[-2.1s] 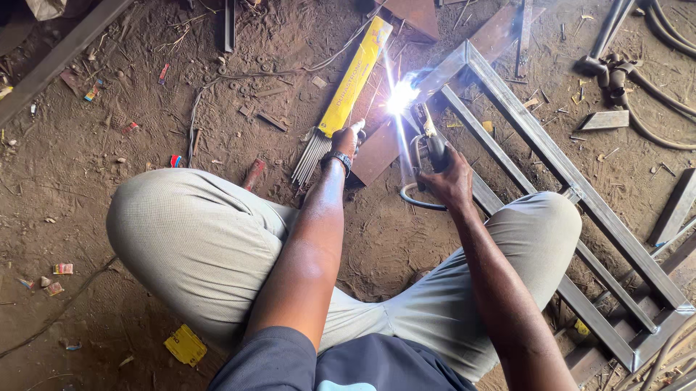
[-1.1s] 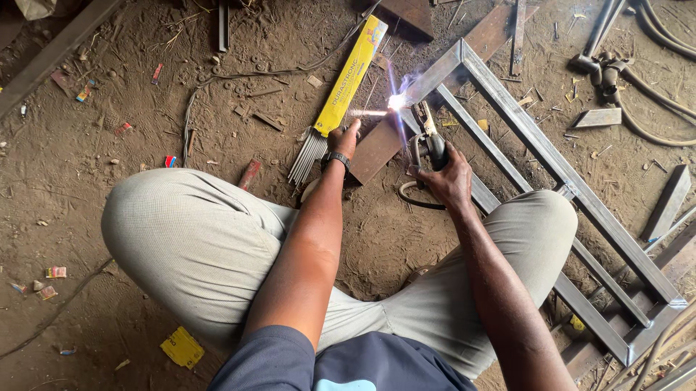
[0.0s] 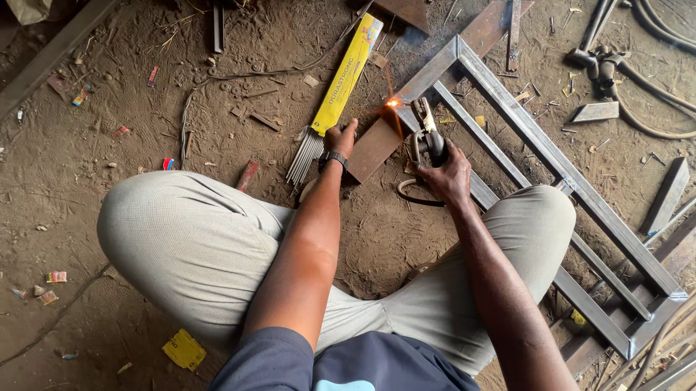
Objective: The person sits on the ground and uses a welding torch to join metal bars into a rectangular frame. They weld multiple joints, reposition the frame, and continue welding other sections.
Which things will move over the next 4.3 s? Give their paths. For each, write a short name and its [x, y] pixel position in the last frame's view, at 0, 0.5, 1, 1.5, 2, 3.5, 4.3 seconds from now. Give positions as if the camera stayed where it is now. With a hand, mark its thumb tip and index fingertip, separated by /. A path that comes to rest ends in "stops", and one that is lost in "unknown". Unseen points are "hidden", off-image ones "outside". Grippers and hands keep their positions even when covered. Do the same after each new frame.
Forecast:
welding electrode holder with cable: [430, 133] [426, 134] [435, 131] [433, 132] [438, 132] [466, 136] [454, 135]
left hand: [358, 114]/[351, 131] [358, 115]/[351, 131] [358, 115]/[353, 134] [359, 116]/[350, 133] [359, 116]/[349, 132] [354, 107]/[343, 102] [338, 100]/[333, 97]
right hand: [413, 168]/[446, 140] [412, 169]/[443, 140] [416, 163]/[444, 137] [415, 166]/[446, 140] [419, 167]/[453, 143] [443, 159]/[470, 150] [432, 162]/[462, 149]

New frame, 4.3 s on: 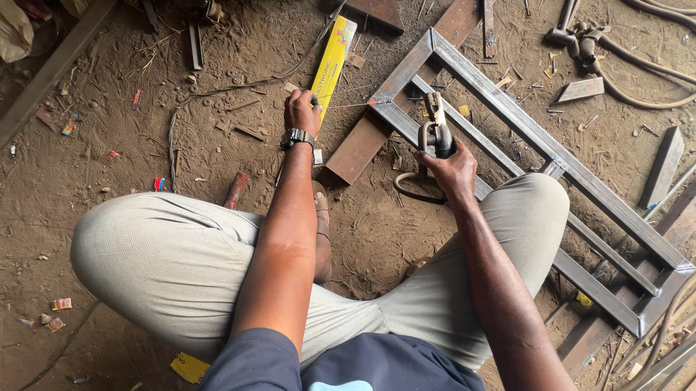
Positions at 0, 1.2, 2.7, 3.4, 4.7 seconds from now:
welding electrode holder with cable: [439, 127] [420, 130] stops
right hand: [420, 156]/[450, 140] [408, 166]/[429, 139] [405, 163]/[440, 129] [402, 164]/[434, 133] [402, 163]/[434, 132]

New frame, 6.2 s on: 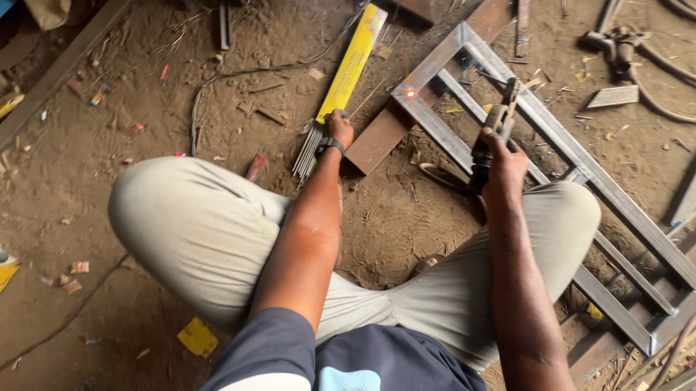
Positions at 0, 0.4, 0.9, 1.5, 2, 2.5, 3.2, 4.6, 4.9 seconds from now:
welding electrode holder with cable: [495, 128] [495, 132] [581, 126] [602, 148] [612, 159] [603, 157] [519, 110] [484, 135] [690, 190]
small dark metal piece: hidden hidden hidden hidden hidden [425, 155] [423, 81] [333, 32] [324, 35]
left hand: [347, 113]/[345, 108] [349, 124]/[341, 114] [375, 128]/[374, 123] [413, 200]/[414, 200] [411, 190]/[419, 189] [429, 151]/[430, 149] [427, 83]/[421, 78] [337, 12]/[333, 30] [339, 13]/[339, 23]
right hand: [487, 133]/[486, 136] [488, 134]/[489, 136] [570, 132]/[567, 136] [582, 162]/[584, 156] [589, 171]/[590, 167] [581, 168]/[582, 163] [496, 133]/[517, 118] [481, 176]/[491, 152] [656, 193]/outside

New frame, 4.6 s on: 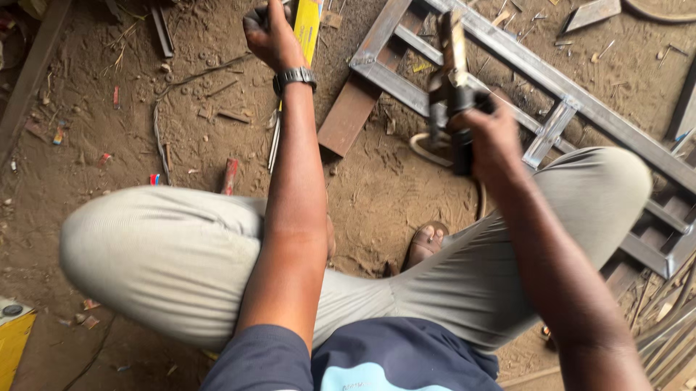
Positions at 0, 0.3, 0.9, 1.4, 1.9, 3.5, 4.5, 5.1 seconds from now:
welding electrode holder with cable: [455, 87] [680, 100] [538, 303] [497, 281] [489, 276] [502, 282] outside [462, 92]
small dark metal piece: [272, 11] [264, 16] [300, 42] [296, 53] hidden [520, 127] hidden hidden
left hand: outside/[272, 8] outside [309, 24]/[303, 29] [305, 36]/[299, 37] [356, 154]/[356, 145] [533, 137]/[521, 125] [385, 31]/[384, 29] [392, 47]/[390, 48]
right hand: [458, 132]/[466, 103] [644, 112]/[689, 73] [520, 327]/[546, 324] [471, 289]/[497, 294] [457, 294]/[449, 292] [471, 284]/[500, 290] [694, 150]/outside [464, 104]/[471, 95]

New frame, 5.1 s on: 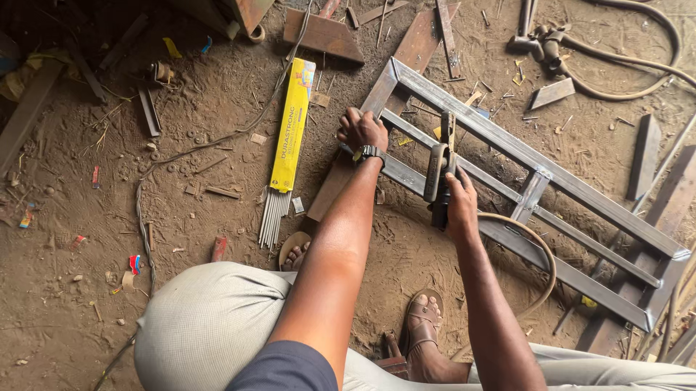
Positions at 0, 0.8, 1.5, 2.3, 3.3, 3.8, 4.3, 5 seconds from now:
welding electrode holder with cable: [444, 163] [421, 147] [424, 142] [415, 142] [415, 148] [415, 145] stops
right hand: [448, 176]/[452, 164] [399, 186]/[440, 153] [399, 181]/[443, 150] [394, 184]/[435, 148] [397, 178]/[422, 149] [400, 176]/[427, 148] [395, 181]/[437, 148] [391, 181]/[432, 147]

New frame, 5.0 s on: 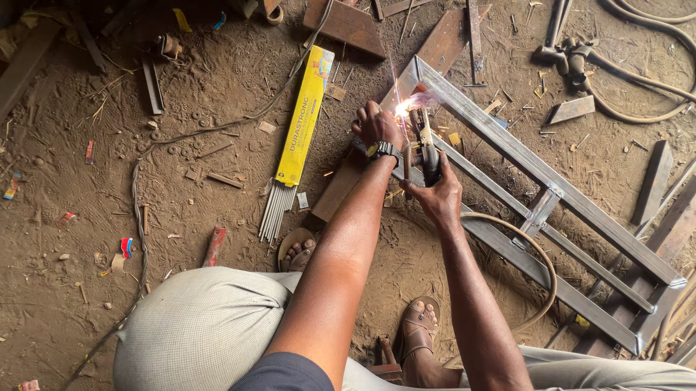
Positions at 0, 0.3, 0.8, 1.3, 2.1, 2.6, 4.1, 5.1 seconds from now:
left hand: [390, 118]/[389, 124] [393, 117]/[388, 120] [385, 120]/[385, 122] [384, 119]/[381, 117] [417, 60]/[416, 39] [386, 166]/[397, 120] [394, 114]/[402, 91] [394, 127]/[403, 95]
right hand: [400, 184]/[444, 153] [404, 181]/[444, 154] [404, 186]/[450, 159] [401, 190]/[449, 163] [405, 182]/[448, 155] [408, 173]/[445, 144] stops

